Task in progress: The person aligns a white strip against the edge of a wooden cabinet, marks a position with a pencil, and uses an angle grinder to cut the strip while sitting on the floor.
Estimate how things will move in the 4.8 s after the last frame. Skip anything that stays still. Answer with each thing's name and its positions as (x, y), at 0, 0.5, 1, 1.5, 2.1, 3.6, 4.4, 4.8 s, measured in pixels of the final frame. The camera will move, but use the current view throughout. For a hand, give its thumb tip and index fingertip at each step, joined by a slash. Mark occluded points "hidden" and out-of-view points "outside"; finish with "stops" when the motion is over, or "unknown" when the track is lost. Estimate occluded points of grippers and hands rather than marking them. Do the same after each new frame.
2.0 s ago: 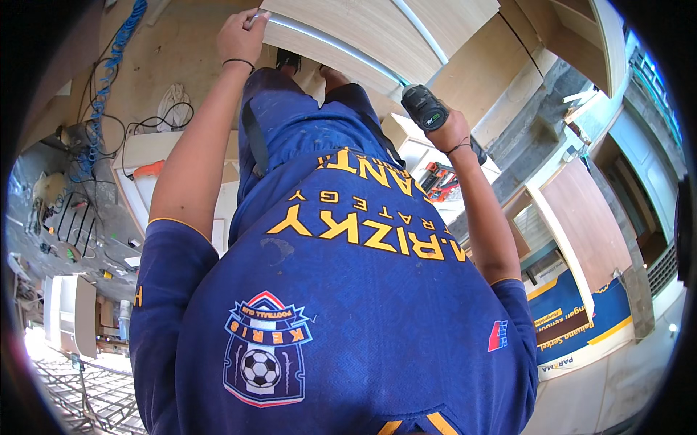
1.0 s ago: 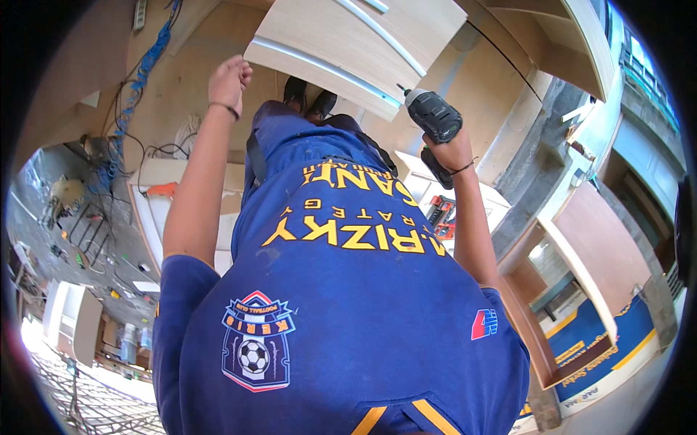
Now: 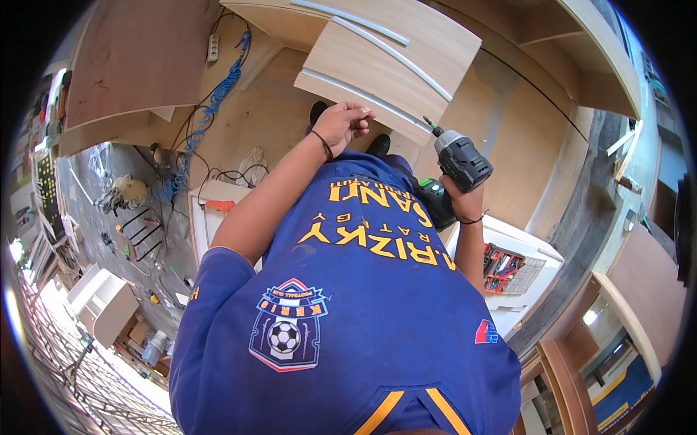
black and green cordless impact driver: (462, 162) (377, 118) (349, 108) (322, 120) (337, 119) (359, 93) (354, 101) (356, 101)
left hand: (364, 109)/(366, 109) (315, 84)/(322, 89) (304, 84)/(308, 91) (305, 91)/(303, 98) (328, 100)/(322, 108) (341, 99)/(344, 99) (331, 96)/(322, 100) (336, 99)/(329, 101)
right hand: (442, 179)/(446, 160) (367, 143)/(364, 122) (335, 129)/(336, 110) (320, 133)/(329, 115) (330, 132)/(336, 121) (352, 110)/(361, 105) (350, 114)/(353, 107) (350, 114)/(354, 109)

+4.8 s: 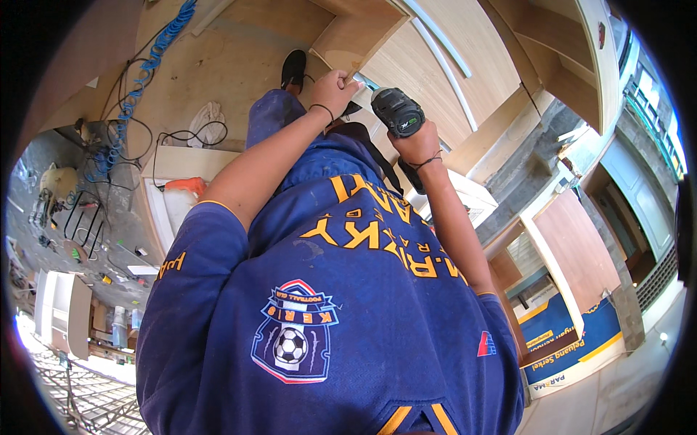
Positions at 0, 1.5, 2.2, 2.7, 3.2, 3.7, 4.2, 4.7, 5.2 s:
right hand: (391, 128)/(394, 121) (394, 129)/(396, 123) (395, 129)/(401, 125) (396, 129)/(401, 124) (396, 129)/(400, 124) (397, 129)/(403, 124) (397, 129)/(402, 122) (398, 129)/(403, 116) (400, 123)/(406, 111)

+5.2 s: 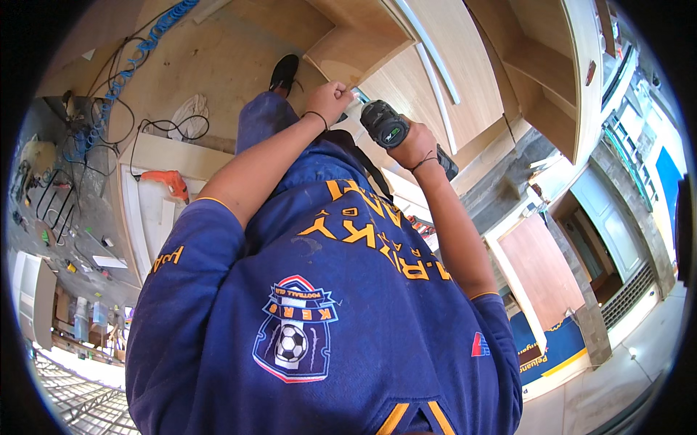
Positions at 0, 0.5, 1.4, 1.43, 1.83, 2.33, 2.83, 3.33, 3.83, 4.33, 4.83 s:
black and green cordless impact driver: (384, 125) (440, 148) (522, 162) (523, 162) (525, 173) (516, 157) (503, 155) stops
long white plastic strip: (440, 97) (440, 97) (440, 97) (440, 97) (440, 97) (440, 97) (404, 74) (380, 104) (382, 109) stops
left hand: (354, 96)/(343, 93) (350, 86)/(337, 84) (259, 159)/(260, 169) (258, 160)/(260, 169) (263, 160)/(264, 167) (264, 162)/(264, 166) (274, 141)/(277, 136) (337, 84)/(308, 85) (352, 75)/(320, 84) (341, 68)/(321, 77) (337, 69)/(318, 75)
right hand: (386, 139)/(393, 128) (411, 137)/(413, 122) (480, 98)/(488, 93) (479, 97)/(487, 92) (475, 104)/(486, 95) (469, 107)/(480, 97) (421, 125)/(425, 117) (415, 145)/(414, 138) (416, 144)/(415, 138) (414, 148)/(413, 142) (412, 150)/(412, 144)

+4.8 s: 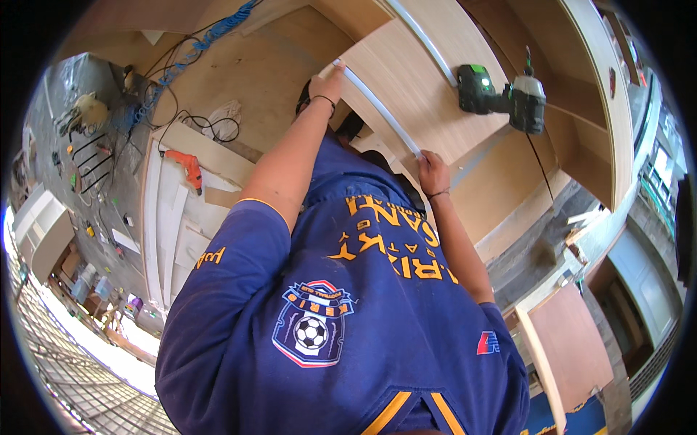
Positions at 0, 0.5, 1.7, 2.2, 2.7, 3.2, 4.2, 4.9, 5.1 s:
long white plastic strip: (382, 109) (377, 105) (382, 121) (381, 120) (377, 119) (371, 116) stops
left hand: (342, 65)/(329, 75) (337, 63)/(321, 76) (381, 115)/(365, 114) (382, 118)/(367, 115) (383, 115)/(365, 114) (377, 112)/(358, 115) stops
right hand: (422, 157)/(422, 151) (418, 156)/(418, 150) (409, 165)/(411, 152) (409, 153)/(407, 147) (396, 149)/(396, 142) (420, 171)/(419, 174) stops

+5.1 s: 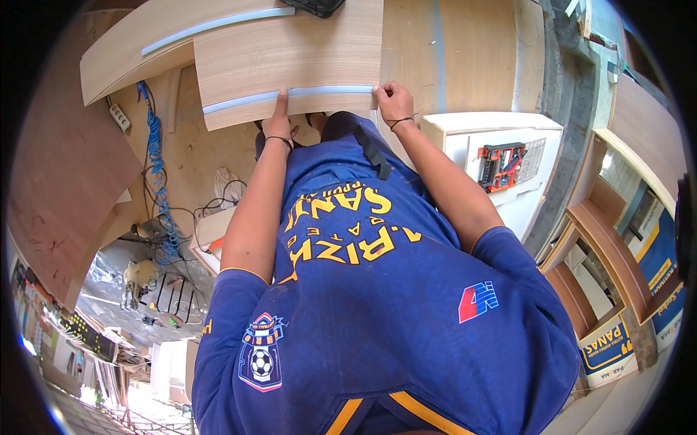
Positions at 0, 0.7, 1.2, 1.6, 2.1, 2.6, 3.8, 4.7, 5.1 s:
long white plastic strip: (289, 92) (289, 93) (290, 92) (289, 92) (291, 92) (253, 91) (247, 96) (254, 92) (292, 86)
left hand: (284, 91)/(287, 105) (284, 90)/(286, 103) (283, 90)/(287, 104) (259, 94)/(267, 106) (239, 98)/(244, 105) (230, 100)/(235, 107) (245, 100)/(247, 113) (255, 100)/(255, 104) (253, 99)/(253, 104)
right hand: (374, 88)/(380, 93) (373, 89)/(376, 91) (373, 92)/(374, 94) (350, 88)/(358, 70) (290, 108)/(274, 94) (256, 96)/(244, 82) (244, 96)/(225, 68) (246, 91)/(241, 91) (244, 87)/(241, 89)

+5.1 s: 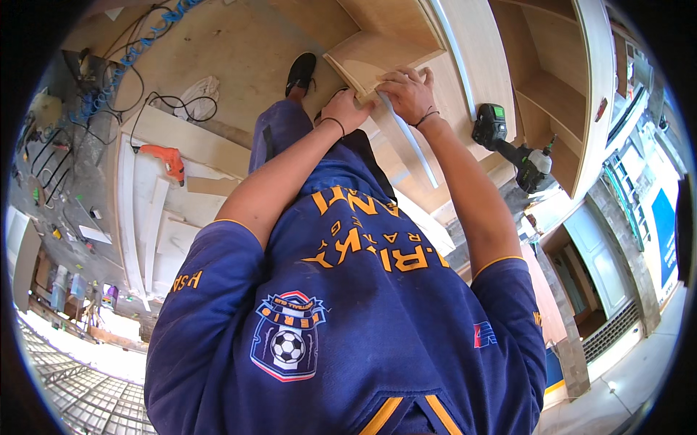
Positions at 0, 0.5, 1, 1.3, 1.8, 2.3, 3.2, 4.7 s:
long white plastic strip: (411, 138) (399, 123) (393, 130) (390, 126) (393, 127) (392, 126) (391, 127) (396, 131)
left hand: (375, 104)/(356, 95) (380, 98)/(374, 86) (356, 81)/(345, 73) (346, 66)/(333, 59) (354, 66)/(335, 51) (354, 65)/(333, 53) (380, 98)/(369, 60) (396, 140)/(398, 127)
right hand: (389, 95)/(383, 91) (415, 111)/(424, 99) (418, 179)/(418, 178) (418, 174)/(416, 172) (418, 171)/(416, 169) (421, 171)/(417, 171) (416, 166)/(410, 169) (415, 172)/(412, 170)

